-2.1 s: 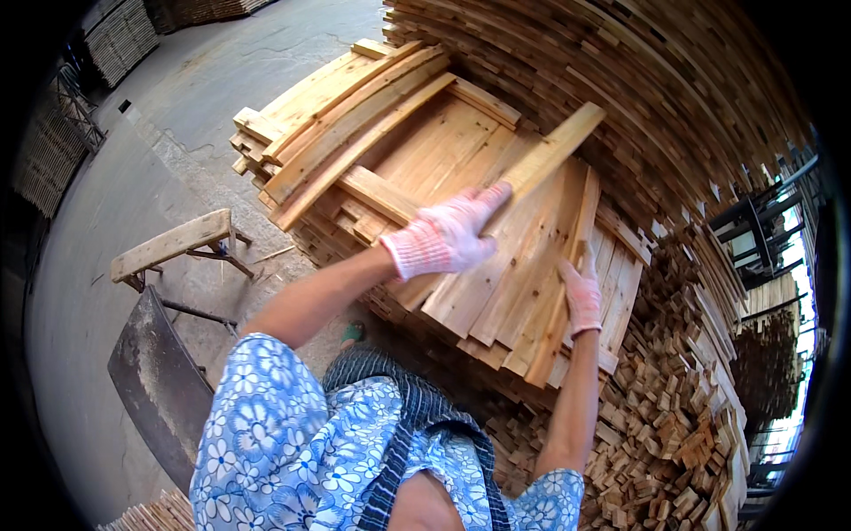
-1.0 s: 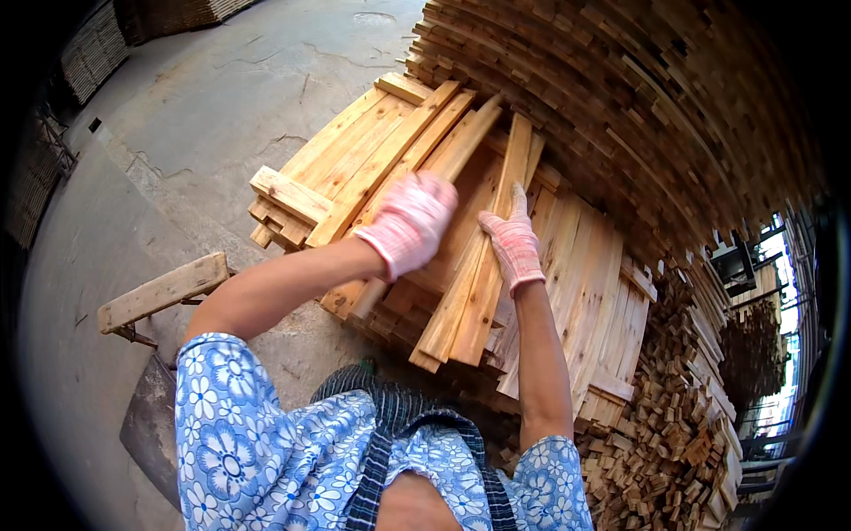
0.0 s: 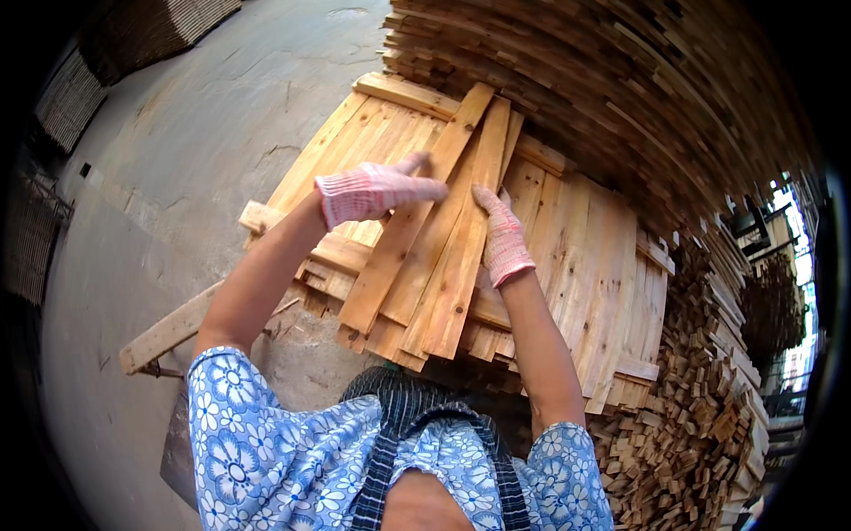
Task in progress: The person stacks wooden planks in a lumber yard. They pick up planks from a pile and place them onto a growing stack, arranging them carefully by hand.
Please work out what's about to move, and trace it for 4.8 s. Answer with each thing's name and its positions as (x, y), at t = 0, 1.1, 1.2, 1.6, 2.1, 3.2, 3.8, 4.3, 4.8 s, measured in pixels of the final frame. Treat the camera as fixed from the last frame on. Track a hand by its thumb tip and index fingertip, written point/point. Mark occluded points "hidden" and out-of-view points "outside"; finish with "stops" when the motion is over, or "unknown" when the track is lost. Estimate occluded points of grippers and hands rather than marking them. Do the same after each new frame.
small bunch of knotty planks: (459, 239) (638, 329) (638, 329) (632, 316) (659, 340) (632, 313) (656, 328) stops
several loose orange-toned planks: (412, 212) (609, 319) (607, 317) (607, 306) (612, 321) stops
bundle of pale wooden planks: hidden hidden hidden hidden hidden hidden (728, 517) hidden outside
left hand: (439, 195)/(415, 161) (638, 319)/(619, 281) (635, 325)/(627, 280) (644, 325)/(637, 274) (672, 322)/(662, 297) (640, 246)/(645, 228) (698, 347)/(714, 345) unknown
right hand: (475, 186)/(482, 183) (639, 309)/(660, 291) (638, 310)/(658, 291) (630, 299)/(648, 279) (672, 312)/(670, 290) (626, 380)/(638, 363) (642, 458)/(663, 451) unknown

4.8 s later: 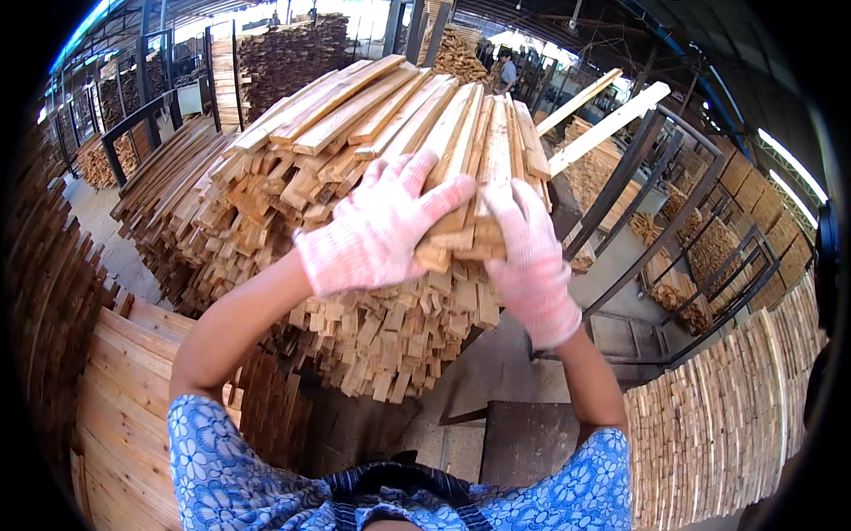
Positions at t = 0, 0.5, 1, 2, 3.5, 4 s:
small bunch of knotty planks: (166, 323) (166, 323) (166, 323) (166, 323) (173, 332) (162, 342)
bundle of pale wooden planks: (468, 166) (451, 187) (403, 317) hidden hidden hidden
left hand: (438, 252)/(474, 172) (419, 158)/(403, 159) (361, 344)/(360, 303) unknown
right hand: (500, 250)/(503, 187) (514, 174)/(470, 161) (473, 303)/(437, 284) unknown

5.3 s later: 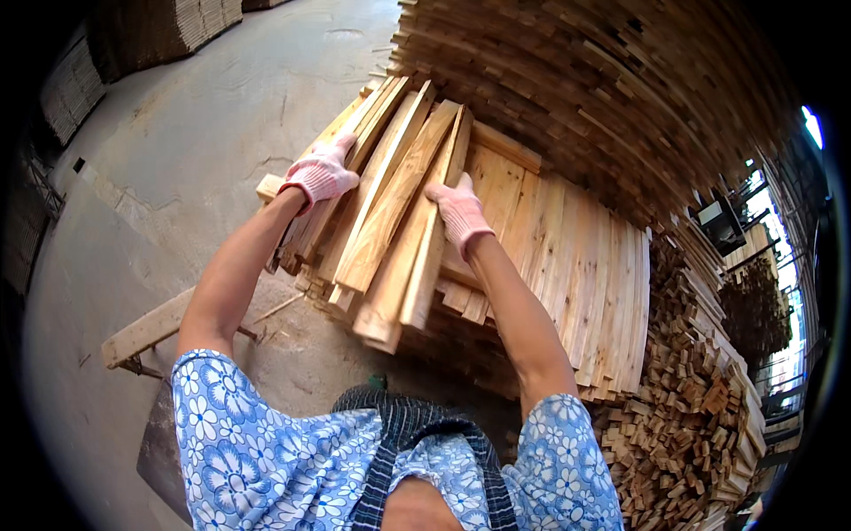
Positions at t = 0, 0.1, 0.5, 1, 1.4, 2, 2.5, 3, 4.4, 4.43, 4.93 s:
bundle of pale wooden planks: (372, 192) (355, 183) (363, 189) (383, 178) (379, 163) (384, 159) (401, 166) (389, 173) hidden hidden hidden
narrow wooden plank: (439, 219) (467, 222) (522, 228) (532, 243) (624, 302) (633, 317) (635, 308) (645, 302) (667, 327) stops
flat knotty wooden plank: (412, 239) (436, 234) (491, 244) (443, 212) stops
pair of thin wooden slats: hidden hidden hidden hidden hidden hidden hidden (431, 187) (566, 236) (565, 235) (585, 205)
pair of thin wooden slats: hidden hidden hidden hidden hidden hidden hidden (409, 208) (414, 217) (413, 215) (373, 171)
left hand: (348, 180)/(346, 139) (340, 173)/(333, 135) (364, 169)/(356, 123) (409, 150)/(396, 107) (400, 197)/(399, 149) (387, 181)/(367, 135) (423, 192)/(387, 149) (445, 196)/(409, 166) (422, 205)/(435, 176) (425, 201)/(432, 171) (435, 179)/(437, 156)
right hand: (433, 190)/(462, 178) (456, 188)/(482, 172) (500, 206)/(532, 180) (521, 215)/(543, 199) (616, 283)/(613, 265) (624, 295)/(627, 286) (625, 308)/(627, 297) (629, 278)/(637, 263) (582, 279)/(582, 244) (581, 278)/(580, 243) (590, 223)/(576, 197)

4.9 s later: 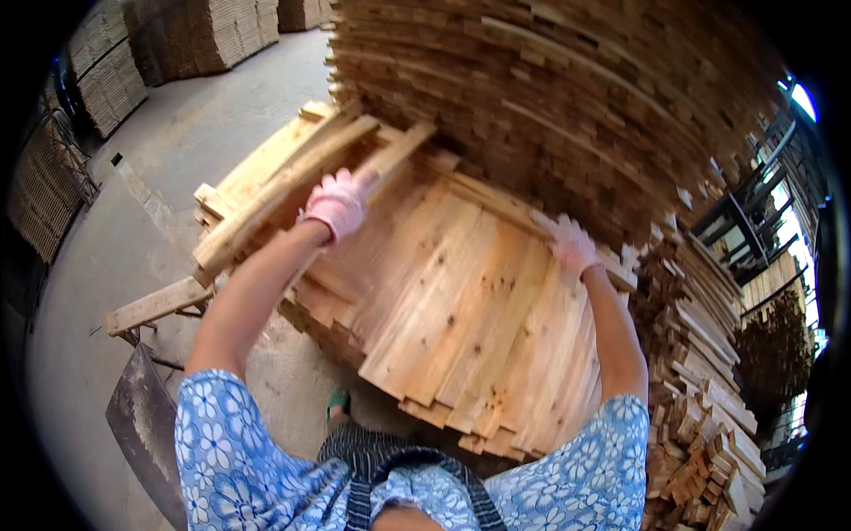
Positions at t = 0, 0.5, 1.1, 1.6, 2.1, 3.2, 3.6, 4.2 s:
pair of thin wooden slats: (539, 223) (531, 216) (540, 214) (555, 216) (534, 202) (547, 217) stops
pair of thin wooden slats: (293, 192) (255, 299) (420, 415) (415, 446) (429, 443) (445, 346) (440, 342) (451, 344)
few long pale planks: (273, 173) (273, 173) (273, 173) (273, 173) (273, 173) (273, 173) (269, 188) (284, 199)
left hand: (351, 198)/(360, 176) (267, 303)/(253, 274) (446, 428)/(444, 434) (436, 454)/(436, 441) (446, 439)/(454, 437) (412, 399)/(407, 358) (268, 209)/(272, 184) (260, 183)/(265, 155)
right hand: (549, 244)/(530, 214) (531, 227)/(529, 198) (537, 230)/(529, 200) (587, 256)/(586, 222) (598, 261)/(596, 227) (457, 359)/(454, 310) (437, 328)/(444, 294) (303, 184)/(306, 172)

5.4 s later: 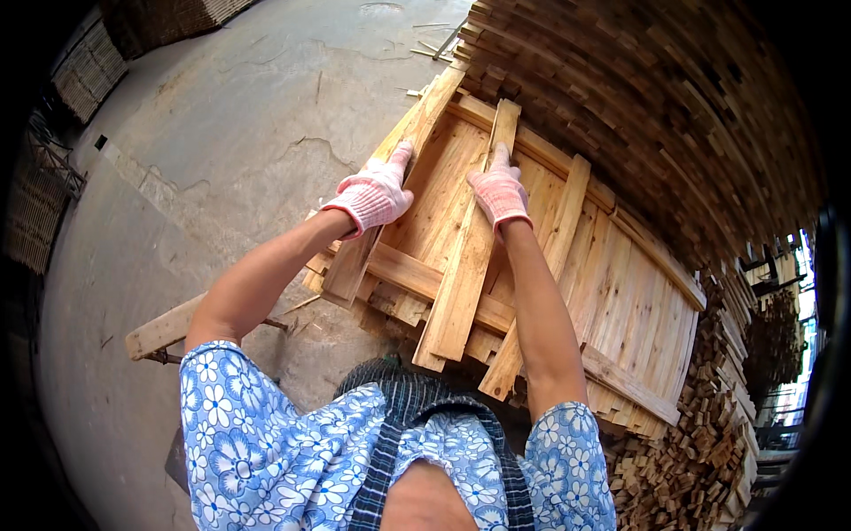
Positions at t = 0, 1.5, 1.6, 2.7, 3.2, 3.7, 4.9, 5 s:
few long pale planks: (432, 206) (402, 186) (393, 182) (423, 193) (393, 199) (398, 215) (525, 209) (525, 209)
left hand: (403, 198)/(401, 146) (379, 156)/(380, 142) (374, 149)/(358, 136) (419, 207)/(393, 148) (403, 152)/(378, 132) (404, 156)/(385, 139) (662, 461)/(690, 462) (690, 476)/(715, 485)
right hand: (471, 173)/(505, 147) (450, 178)/(464, 158) (536, 195)/(542, 172) (670, 261)/(677, 226) (420, 153)/(448, 125) (479, 135)/(489, 116) (686, 500)/(716, 495) (687, 511)/(720, 505)

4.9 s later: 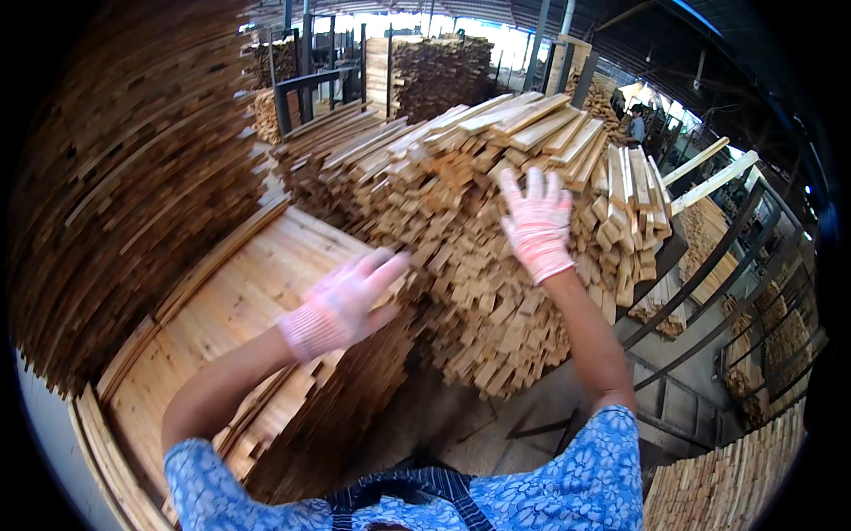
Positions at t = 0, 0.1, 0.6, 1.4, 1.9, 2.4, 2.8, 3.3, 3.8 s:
thick bundle of pale planks: (545, 130) (545, 130) (560, 135) (531, 162) (538, 204) (460, 290) (263, 319) (243, 332) (233, 326)
left hand: (388, 309)/(401, 257) (452, 233)/(477, 185) (497, 172)/(534, 137) (466, 134)/(459, 141) (503, 222)/(503, 213) (432, 322)/(421, 291) (240, 325)/(234, 325) (213, 343)/(190, 353) (187, 334)/(178, 328)
right hand: (506, 222)/(507, 171) (533, 208)/(535, 153) (544, 198)/(543, 149) (597, 238)/(575, 227) (572, 243)/(540, 236) (521, 294)/(495, 285) (259, 266)/(260, 270) (287, 282)/(292, 275) (286, 273)/(281, 274)

